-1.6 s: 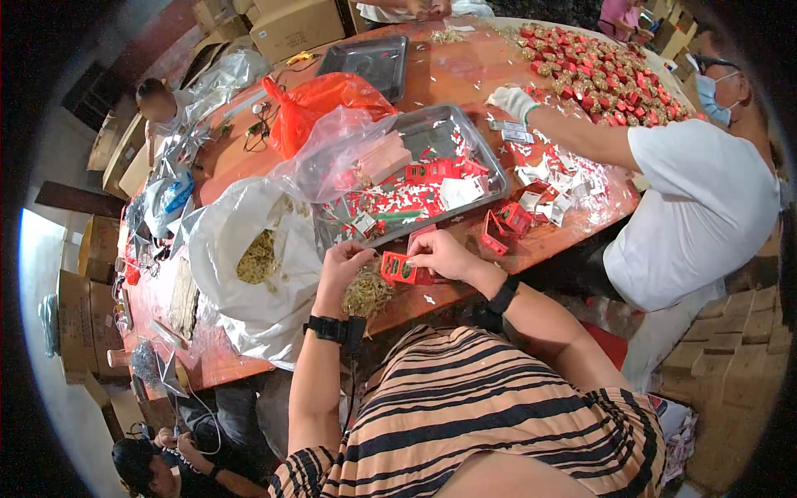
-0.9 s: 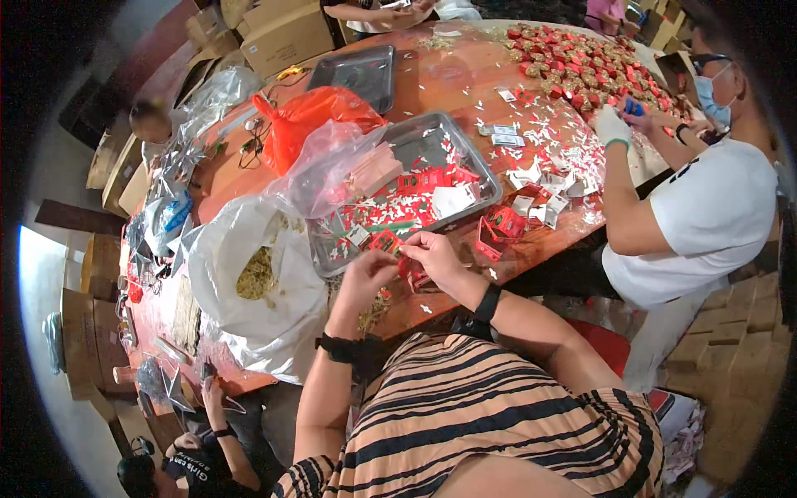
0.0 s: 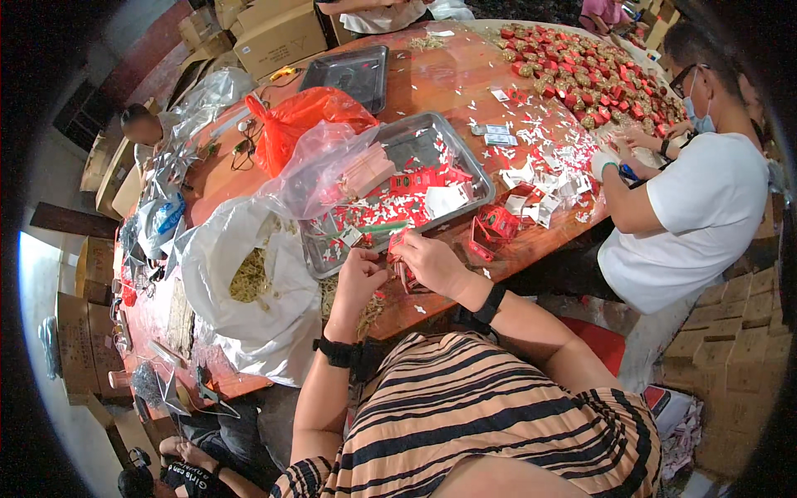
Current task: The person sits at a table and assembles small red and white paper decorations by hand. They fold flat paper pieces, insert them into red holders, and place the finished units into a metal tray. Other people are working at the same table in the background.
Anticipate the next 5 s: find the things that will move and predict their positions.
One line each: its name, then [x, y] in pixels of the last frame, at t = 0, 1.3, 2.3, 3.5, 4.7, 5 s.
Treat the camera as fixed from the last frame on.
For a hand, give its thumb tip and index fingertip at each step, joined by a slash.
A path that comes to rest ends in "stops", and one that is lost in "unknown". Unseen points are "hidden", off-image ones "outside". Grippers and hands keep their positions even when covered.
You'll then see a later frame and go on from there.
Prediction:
red and white paper card: [398, 243] [428, 268] hidden hidden hidden hidden
left hand: [384, 272]/[373, 256] [395, 279]/[390, 280] [372, 285]/[372, 281] [368, 263]/[368, 265] [386, 262]/[380, 250] [384, 263]/[386, 266]
right hand: [406, 260]/[397, 252] [422, 260]/[422, 256] [420, 258]/[421, 255] [418, 263]/[423, 263] [412, 268]/[413, 271] [415, 266]/[405, 266]

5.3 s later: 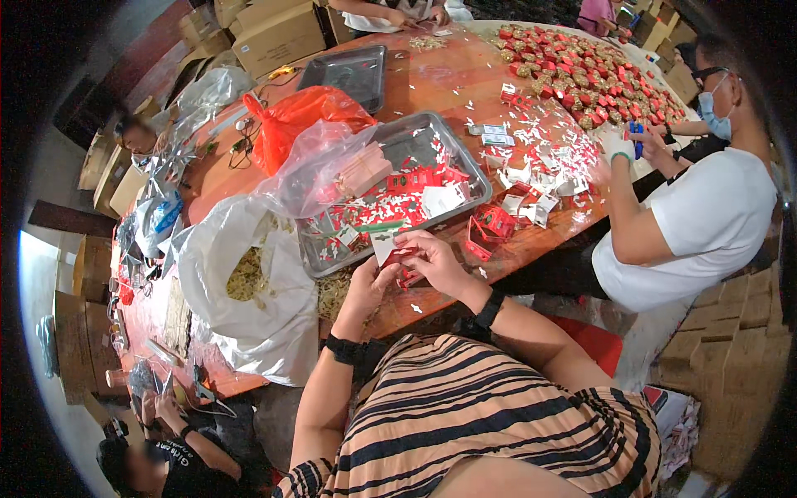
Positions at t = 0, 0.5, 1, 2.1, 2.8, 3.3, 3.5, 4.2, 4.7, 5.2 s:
red and white paper card: [389, 248] [406, 260] [501, 164] hidden hidden hidden hidden hidden hidden hidden
bunch of folded red cards: [489, 229] [489, 229] [489, 229] [480, 238] [464, 244] [463, 240] [465, 236] [465, 243] [461, 240] [456, 241]
left hand: [392, 262]/[394, 261] [398, 267]/[400, 275] [382, 277]/[387, 275] [394, 293]/[395, 291] [375, 303]/[377, 300] [420, 269]/[419, 263] [449, 248]/[446, 241] [463, 244]/[460, 226] [450, 247]/[456, 229] [449, 251]/[446, 232]
right hand: [405, 261]/[400, 255] [409, 260]/[409, 242] [510, 175]/[529, 157] [485, 223]/[484, 217] [475, 271]/[471, 249] [474, 270]/[473, 250] [476, 268]/[477, 251] [472, 256]/[467, 237] [478, 248]/[481, 223] [471, 232]/[474, 217]

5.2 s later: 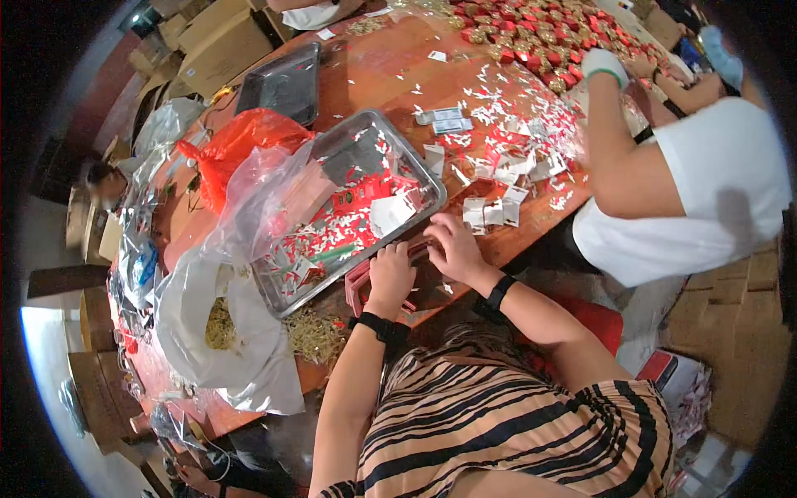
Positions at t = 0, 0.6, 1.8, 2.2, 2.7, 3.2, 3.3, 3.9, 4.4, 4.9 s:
stack of folded red cards: [359, 286] [359, 286] [367, 282] [363, 286] [360, 285] [369, 280] [369, 281] [378, 276] [388, 281] [375, 281]
bunch of folded red cards: [418, 251] [419, 256] [413, 263] [412, 280] [405, 296] hidden hidden hidden hidden hidden
small stack of white-backed cards: [391, 213] [392, 209] [419, 257] hidden hidden hidden hidden hidden hidden hidden
left hand: [410, 265]/[404, 245] [356, 312]/[347, 301] [389, 297]/[384, 290] [394, 293]/[391, 290] [366, 278]/[352, 277] [387, 284]/[348, 269] [386, 286]/[347, 272] [379, 291]/[356, 282] [387, 298]/[376, 282] [399, 300]/[361, 279]
right hand: [429, 245]/[430, 228] [408, 194]/[399, 178] [428, 246]/[418, 243] [403, 265]/[399, 266] [406, 281]/[397, 279] [408, 191]/[406, 181] [413, 185]/[409, 176] [408, 327]/[395, 315] [408, 292]/[387, 266] [402, 287]/[388, 259]

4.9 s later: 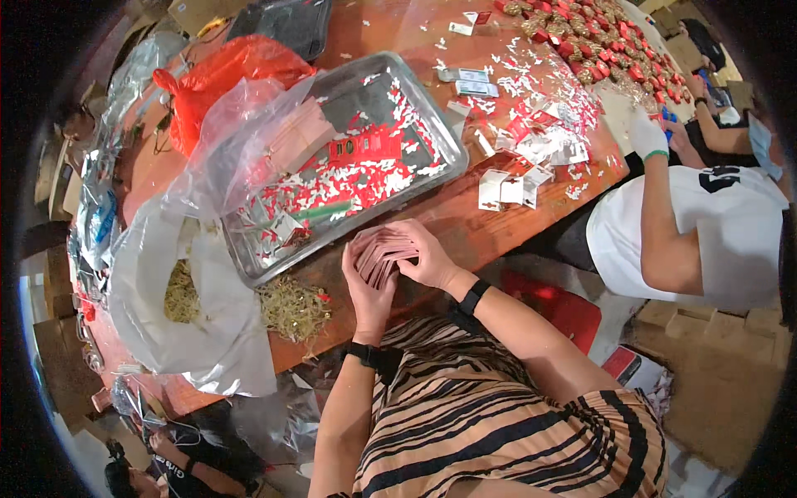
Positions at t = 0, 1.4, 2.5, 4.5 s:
stack of folded red cards: [382, 253] [386, 262] [375, 255] [375, 271]
left hand: [396, 274]/[353, 246] [380, 268]/[362, 249] [335, 265]/[326, 233] [384, 265]/[350, 245]
right hand: [402, 260]/[390, 226] [402, 278]/[390, 228] [410, 259]/[407, 214] [379, 318]/[386, 265]

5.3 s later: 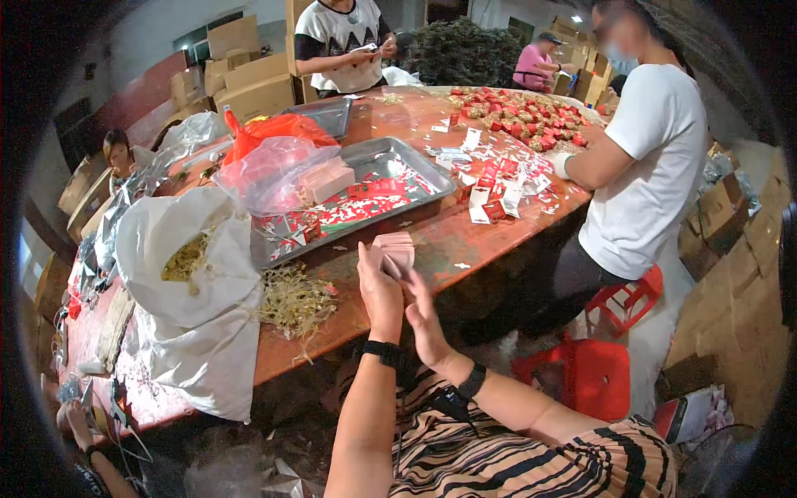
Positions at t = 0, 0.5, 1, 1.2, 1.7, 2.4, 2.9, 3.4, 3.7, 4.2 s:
stack of folded red cards: [395, 253] [391, 249] [397, 249] [397, 251] [384, 248] [396, 254] [404, 240] [411, 236] stops
left hand: [379, 267]/[361, 244] [384, 267]/[363, 244] [379, 271]/[379, 246] [382, 269]/[379, 247] [375, 258]/[355, 243] [415, 273]/[380, 256] [441, 297]/[418, 266] [342, 308]/[339, 297] [327, 322]/[324, 313] [313, 331]/[311, 324]
right hand: [415, 305]/[414, 267] [403, 285]/[401, 244] [403, 275]/[409, 220] [403, 263]/[407, 223] [395, 262]/[391, 237] [403, 267]/[401, 243] [423, 251]/[420, 227] [423, 259]/[423, 236] [421, 258]/[417, 242] [419, 260]/[414, 249]

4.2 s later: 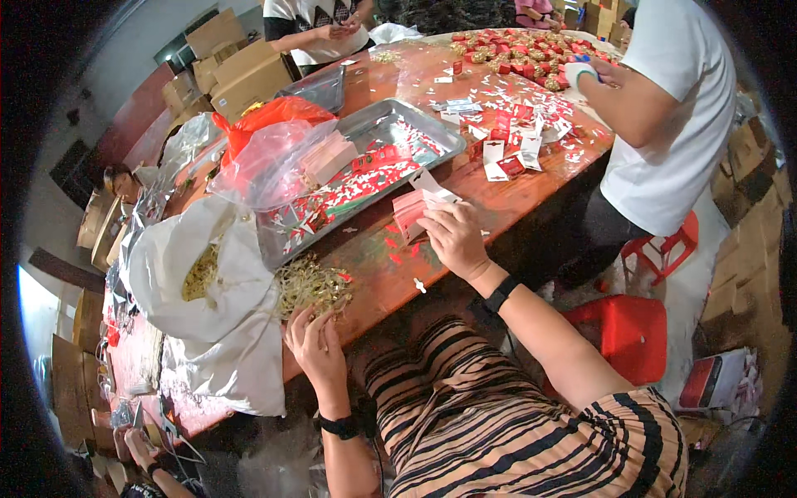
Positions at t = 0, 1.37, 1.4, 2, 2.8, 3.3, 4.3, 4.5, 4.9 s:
red and white paper card: [436, 197] [373, 286] [374, 285] [391, 296] [381, 286] [374, 281] [426, 257] [485, 206] [499, 153]
thin gold string loop: [314, 311] [337, 276] [338, 275] [358, 267] [364, 280] [366, 284] hidden hidden hidden
left hand: [329, 325]/[326, 318] [335, 267]/[339, 271] [337, 266]/[341, 269] [346, 265]/[349, 271] [355, 281]/[347, 275] [347, 277]/[361, 276] [397, 288]/[394, 275] [375, 299]/[378, 296] [331, 351]/[334, 347]
right hand: [430, 232]/[422, 222] [374, 273]/[374, 268] [375, 272]/[376, 266] [387, 285]/[382, 281] [381, 272]/[379, 268] [403, 274]/[392, 268] [448, 256]/[450, 259] [493, 212]/[499, 217] [512, 164]/[515, 160]

